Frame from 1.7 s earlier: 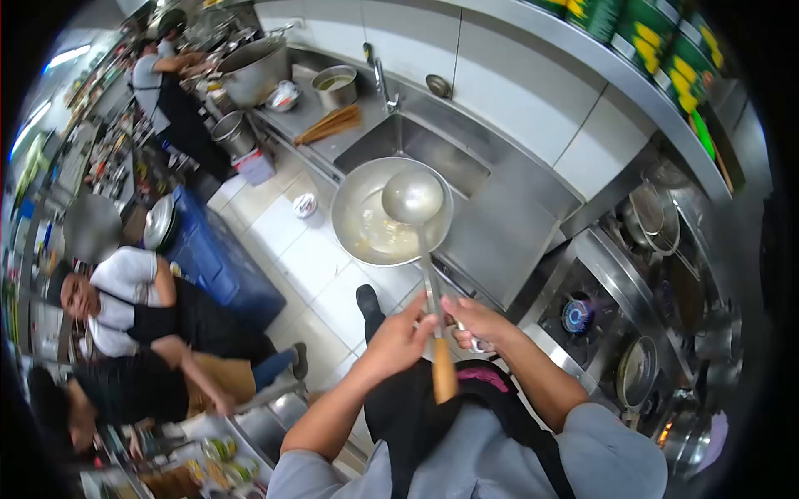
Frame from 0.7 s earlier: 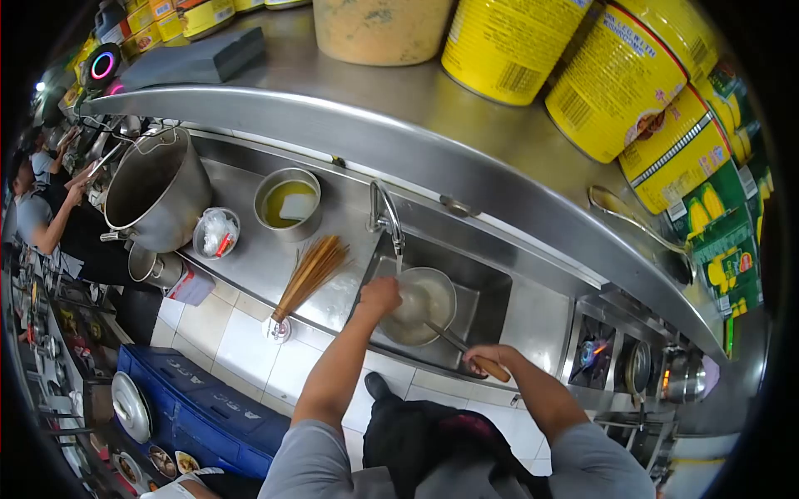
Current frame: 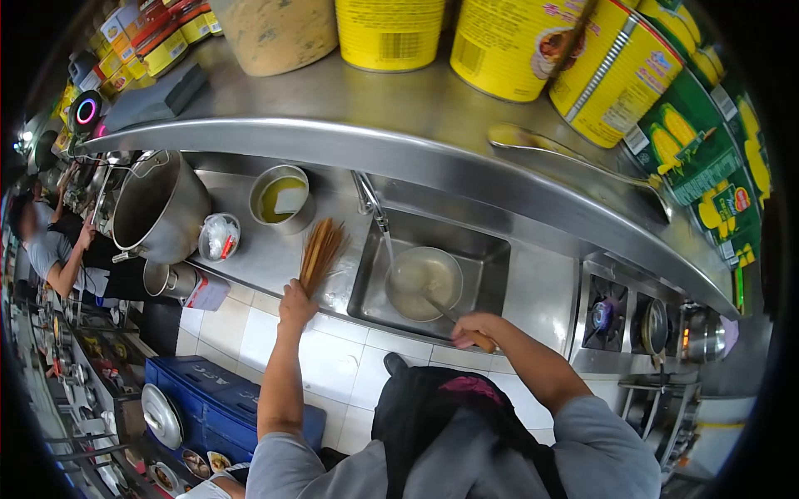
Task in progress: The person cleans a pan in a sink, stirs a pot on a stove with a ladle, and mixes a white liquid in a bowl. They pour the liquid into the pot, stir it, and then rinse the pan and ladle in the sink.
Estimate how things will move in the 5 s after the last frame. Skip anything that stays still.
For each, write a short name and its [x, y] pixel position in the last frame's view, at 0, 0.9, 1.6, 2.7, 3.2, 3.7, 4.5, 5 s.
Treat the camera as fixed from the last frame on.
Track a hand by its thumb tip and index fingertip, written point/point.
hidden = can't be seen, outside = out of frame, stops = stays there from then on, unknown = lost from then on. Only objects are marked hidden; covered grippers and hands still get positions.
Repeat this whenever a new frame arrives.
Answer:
metal ladle with wooden handle: [441, 308] [458, 323] [460, 316] [473, 289] [457, 297] [469, 291] [475, 286] [476, 286]
bamboo wok brush: [318, 258] [413, 274] [425, 280] [379, 280] [401, 273] [391, 256] [399, 237] [377, 255]
left hand: [308, 297]/[296, 282] [408, 294]/[416, 274] [404, 296]/[414, 277] [382, 311]/[372, 287] [394, 303]/[387, 286] [388, 286]/[379, 277] [382, 262]/[381, 242] [375, 279]/[373, 257]
right hand: [459, 329]/[461, 329] [463, 349]/[464, 343] [463, 344]/[467, 344] [493, 324]/[503, 323] [481, 313]/[494, 312] [499, 315]/[511, 319] [511, 306]/[523, 302] [510, 308]/[521, 304]

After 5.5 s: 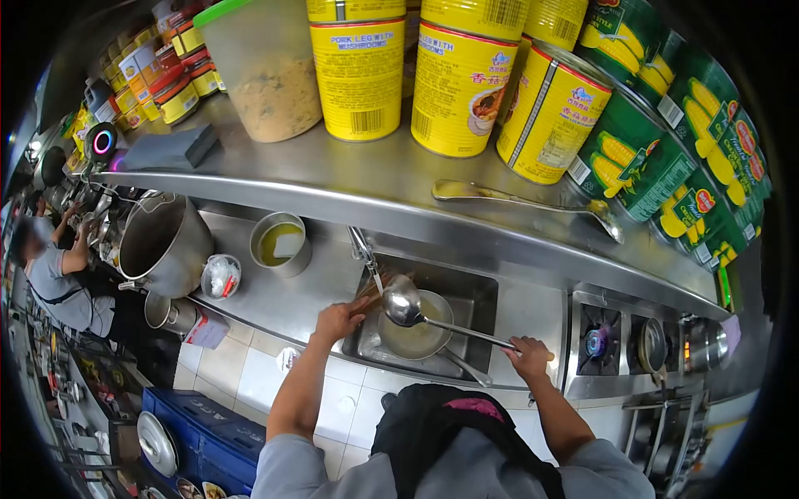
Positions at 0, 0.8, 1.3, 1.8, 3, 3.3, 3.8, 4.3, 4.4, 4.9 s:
metal ladle with wooden handle: [458, 329] [457, 318] [463, 312] [455, 320] [455, 337] [450, 326] [427, 345] [435, 340] [439, 337] [483, 332]
bamboo wok brush: [371, 297] [373, 299] [365, 301] [366, 300] [375, 289] [359, 310] [328, 290] stops
chrome swivel faucet: [362, 246] [362, 246] [362, 246] [362, 246] [362, 246] [362, 246] [362, 246] [362, 246] [362, 246] [373, 266]
left hand: [362, 313]/[365, 293] [364, 332]/[365, 311] [358, 333]/[358, 313] [364, 340]/[360, 322] [361, 311]/[359, 292] [347, 328]/[344, 310] [344, 305]/[348, 295] [401, 278]/[399, 277] [395, 282]/[394, 286] [367, 250]/[376, 254]
right hand: [503, 347]/[514, 338] [491, 354]/[499, 355] [496, 352]/[503, 354] [483, 354]/[491, 362] [499, 357]/[504, 347] [485, 367]/[487, 366] [456, 368]/[464, 370] [465, 383]/[466, 383] [465, 384]/[465, 385] [508, 390]/[518, 381]

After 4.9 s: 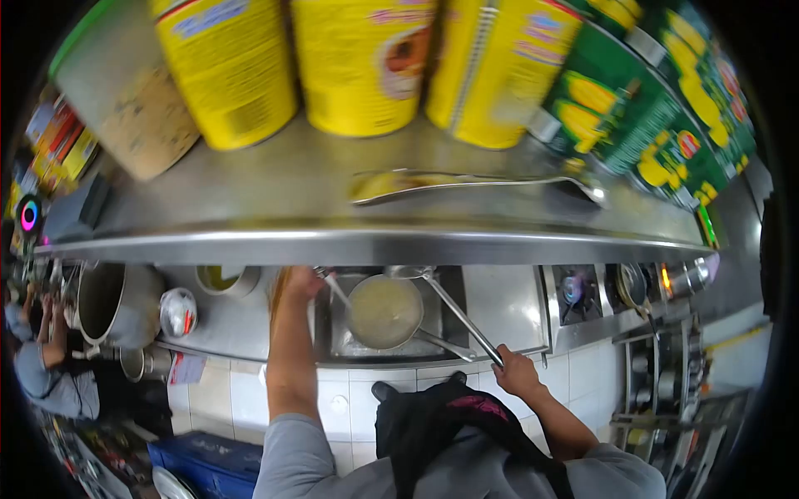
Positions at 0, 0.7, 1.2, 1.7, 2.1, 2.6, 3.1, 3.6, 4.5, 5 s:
metal ladle with wooden handle: [454, 309] [469, 309] [510, 308] [415, 351] [342, 328] [350, 365] [353, 374] [353, 370] [353, 371] [352, 378]
dark frying pan with black handle: [632, 284] [632, 284] [632, 281] [631, 286] [614, 294] [471, 281] [348, 299] [361, 295] [369, 296] [408, 281]
chrome swivel faucet: [320, 271] [301, 243] stops
left hand: [314, 249]/[324, 251] [477, 330]/[469, 323] [515, 346]/[508, 334] [432, 371]/[429, 368] [363, 351]/[343, 345] [359, 407]/[345, 393] [357, 418]/[346, 404] [358, 416]/[346, 402] [355, 416]/[344, 401] [361, 401]/[362, 398]
right hand: [495, 364]/[503, 352] [484, 370]/[481, 349] [652, 317]/[660, 311] [628, 325]/[631, 335] [609, 362]/[612, 359] [522, 377]/[525, 368] [424, 374]/[427, 365] [429, 369]/[432, 361] [436, 373]/[440, 366] [461, 366]/[468, 357]

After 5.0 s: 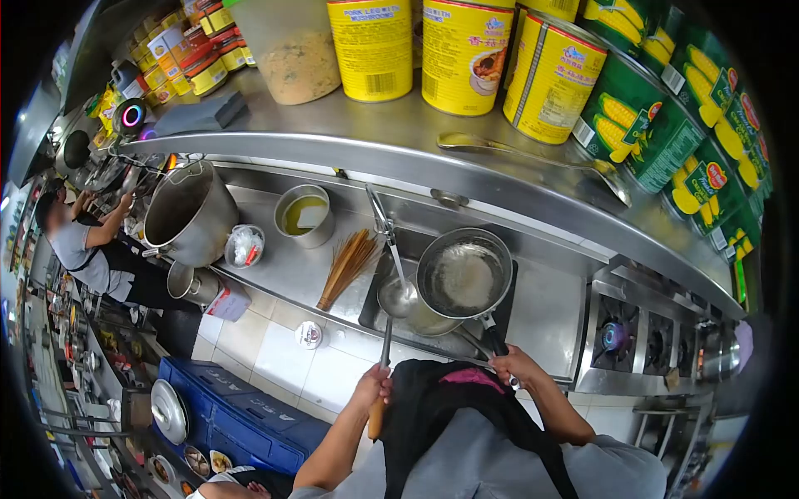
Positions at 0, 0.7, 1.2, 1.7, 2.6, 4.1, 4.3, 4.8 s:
metal ladle with wooden handle: [387, 343] [395, 337] [397, 335] [399, 332] [418, 322] [402, 336] [405, 335] [416, 323]
dark frying pan with black handle: [464, 273] [477, 281] [496, 292] [498, 294] [486, 291] [494, 299] [492, 300] [486, 296]
right hand: [488, 361]/[497, 355] [499, 371]/[507, 366] [510, 378]/[517, 373] [511, 380]/[520, 375] [508, 382]/[513, 378] stops

